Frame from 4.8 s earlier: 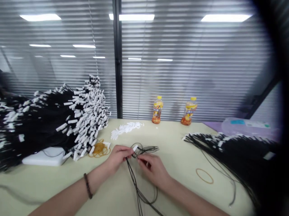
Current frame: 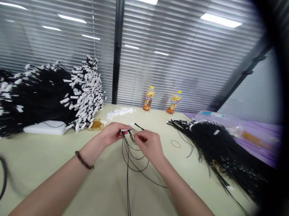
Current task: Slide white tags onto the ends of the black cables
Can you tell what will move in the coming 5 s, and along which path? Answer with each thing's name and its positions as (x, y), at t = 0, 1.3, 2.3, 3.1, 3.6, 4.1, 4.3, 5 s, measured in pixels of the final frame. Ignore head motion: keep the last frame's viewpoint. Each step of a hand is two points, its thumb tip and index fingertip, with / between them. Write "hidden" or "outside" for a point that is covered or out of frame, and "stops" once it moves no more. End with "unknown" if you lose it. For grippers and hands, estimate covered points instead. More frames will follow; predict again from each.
black cable bundle with white ends: (131, 136) (132, 136) (138, 140) (131, 133) (131, 134) (132, 134) (133, 134) (129, 131)
left hand: (131, 127)/(131, 128) (134, 130)/(135, 132) (130, 144)/(131, 145) (128, 134)/(127, 135) (128, 135)/(128, 137) (128, 134)/(126, 136) (128, 134)/(126, 135) (127, 129)/(126, 130)
right hand: (138, 136)/(137, 142) (137, 134)/(136, 137) (148, 127)/(139, 129) (123, 145)/(124, 152) (125, 145)/(123, 146) (178, 121)/(169, 120) (185, 114)/(177, 112) (138, 136)/(136, 139)

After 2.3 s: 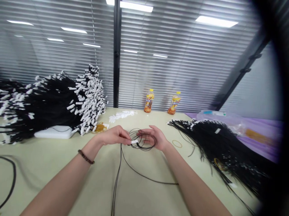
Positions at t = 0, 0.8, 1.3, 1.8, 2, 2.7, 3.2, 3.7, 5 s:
black cable bundle with white ends: (139, 141) (132, 135) (132, 135) (133, 136) (134, 135) (131, 133) (130, 131) (134, 130) (136, 130)
left hand: (131, 144)/(133, 145) (129, 135)/(129, 137) (130, 137)/(130, 138) (130, 136)/(128, 137) (130, 135)/(128, 137) (128, 131)/(128, 132) (128, 130)/(127, 131) (132, 130)/(132, 132) (133, 129)/(134, 132)
right hand: (149, 128)/(140, 130) (125, 146)/(126, 152) (127, 146)/(125, 147) (174, 121)/(167, 120) (181, 114)/(173, 113) (139, 136)/(137, 140) (139, 137)/(137, 141) (140, 135)/(136, 135) (140, 135)/(138, 134)

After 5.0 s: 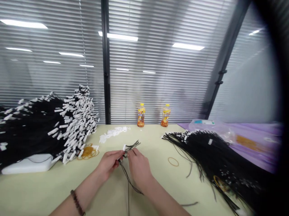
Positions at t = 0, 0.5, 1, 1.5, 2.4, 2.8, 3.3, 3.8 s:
black cable bundle with white ends: (127, 150) (128, 148) (127, 151) (127, 151) (128, 154) (128, 153) (121, 143) (133, 160)
left hand: (124, 149)/(126, 153) (124, 150)/(126, 152) (125, 151)/(126, 153) (125, 151)/(126, 153) (127, 151)/(129, 153) (127, 151)/(129, 153) (113, 140)/(115, 140) (122, 156)/(123, 160)

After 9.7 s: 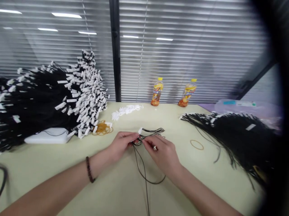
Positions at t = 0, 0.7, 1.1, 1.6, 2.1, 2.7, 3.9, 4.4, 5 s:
black cable bundle with white ends: (144, 136) (144, 137) (144, 137) (146, 137) (142, 134) (141, 130) (151, 142) (149, 143) (148, 137)
left hand: (139, 135)/(141, 138) (139, 136)/(141, 140) (140, 137)/(142, 140) (141, 138)/(143, 142) (135, 131)/(137, 134) (129, 123)/(131, 124) (140, 141)/(140, 147) (139, 141)/(139, 144) (138, 136)/(139, 139)
right hand: (148, 142)/(146, 143) (148, 142)/(146, 142) (149, 144)/(145, 143) (147, 145)/(144, 143) (149, 144)/(147, 144) (148, 149)/(147, 150) unknown

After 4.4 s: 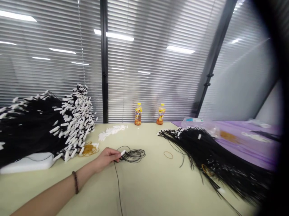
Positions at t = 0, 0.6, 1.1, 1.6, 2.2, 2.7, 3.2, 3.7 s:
black cable bundle with white ends: (130, 156) (128, 150) (128, 151) (128, 151) (129, 151) (128, 150) stops
left hand: (122, 154)/(122, 158) (121, 150)/(122, 154) (121, 151)/(123, 154) (121, 151)/(123, 155) (121, 152)/(122, 158) (121, 151)/(123, 154) (122, 151)/(126, 152) (123, 151)/(126, 152)

